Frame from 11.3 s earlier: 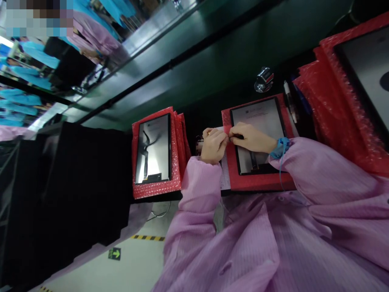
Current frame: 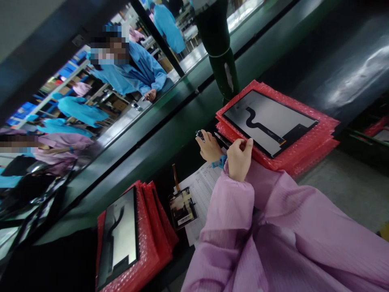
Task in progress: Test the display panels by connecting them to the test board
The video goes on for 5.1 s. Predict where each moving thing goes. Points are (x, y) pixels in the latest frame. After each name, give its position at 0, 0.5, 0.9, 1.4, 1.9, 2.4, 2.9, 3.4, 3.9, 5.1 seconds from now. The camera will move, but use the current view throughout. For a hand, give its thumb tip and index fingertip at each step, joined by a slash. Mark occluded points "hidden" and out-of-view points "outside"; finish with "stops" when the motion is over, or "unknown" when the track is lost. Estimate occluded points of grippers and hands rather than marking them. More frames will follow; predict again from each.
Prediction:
display panel with black flex cable: (267, 122) (250, 138) (206, 179) (215, 179) (211, 177) stops
red bubble wrap sleeve: (270, 128) (254, 146) (210, 183) (216, 184) (211, 178) stops
orange flex cable of the test board: (176, 177) (176, 177) (175, 176) (175, 176) (173, 180) (164, 175) (176, 176) (188, 182) stops
left hand: (250, 139)/(249, 147) (234, 151)/(227, 146) (203, 197)/(198, 194) (180, 186)/(176, 182) (174, 182)/(161, 177) (160, 179)/(167, 177) (168, 180)/(175, 180) (182, 182)/(185, 187) (186, 184)/(188, 189) (189, 184)/(188, 189)

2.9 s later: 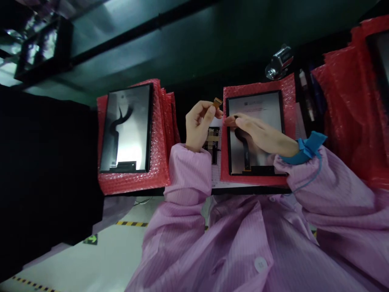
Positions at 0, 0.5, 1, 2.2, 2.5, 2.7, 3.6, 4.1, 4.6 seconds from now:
orange flex cable of the test board: (215, 106) (223, 123) (224, 125) (226, 126) (226, 125) (226, 125) (212, 119) stops
left hand: (215, 105)/(216, 111) (224, 120)/(222, 128) (227, 125)/(224, 131) (233, 128)/(224, 133) (234, 126)/(225, 131) (235, 126)/(225, 131) (218, 163)/(217, 151) (217, 163)/(215, 152) (238, 171)/(232, 155)
right hand: (235, 120)/(226, 127) (235, 130)/(244, 135) (234, 128)/(242, 132) (234, 129)/(240, 133) (234, 129)/(240, 133) (233, 129)/(238, 133) (245, 112)/(242, 114) (276, 134)/(272, 128) (288, 157)/(290, 137)

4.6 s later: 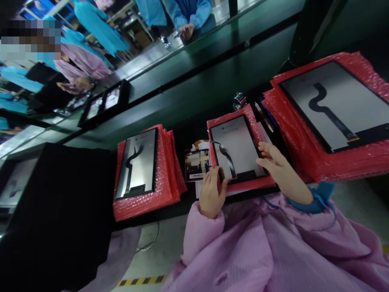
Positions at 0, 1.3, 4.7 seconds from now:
display panel with black flex cable: (237, 149) (212, 143) (218, 149)
left hand: (225, 179)/(220, 168) (190, 155)/(208, 144) (189, 157)/(203, 148)
right hand: (256, 159)/(257, 145) (222, 172)/(230, 138) (194, 100)/(201, 107)

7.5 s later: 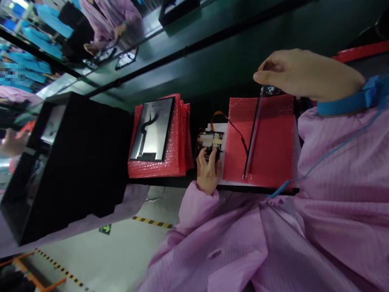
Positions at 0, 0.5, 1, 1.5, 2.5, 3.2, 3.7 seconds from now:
display panel with black flex cable: (254, 131) (254, 131) (289, 132) (262, 133) stops
orange flex cable of the test board: (216, 116) (216, 116) (216, 116) (216, 116) (225, 126) (226, 127) (212, 120)
left hand: (218, 160)/(216, 150) (218, 162)/(220, 152) (230, 172)/(233, 158) (231, 173)/(228, 153) (228, 131)/(229, 136) (229, 131)/(230, 136) (208, 126)/(195, 110)
right hand: (253, 75)/(257, 80) (253, 73)/(259, 78) (301, 105)/(300, 97) (275, 111)/(276, 113) (236, 133)/(234, 134) (233, 132)/(236, 135) (264, 103)/(259, 108)

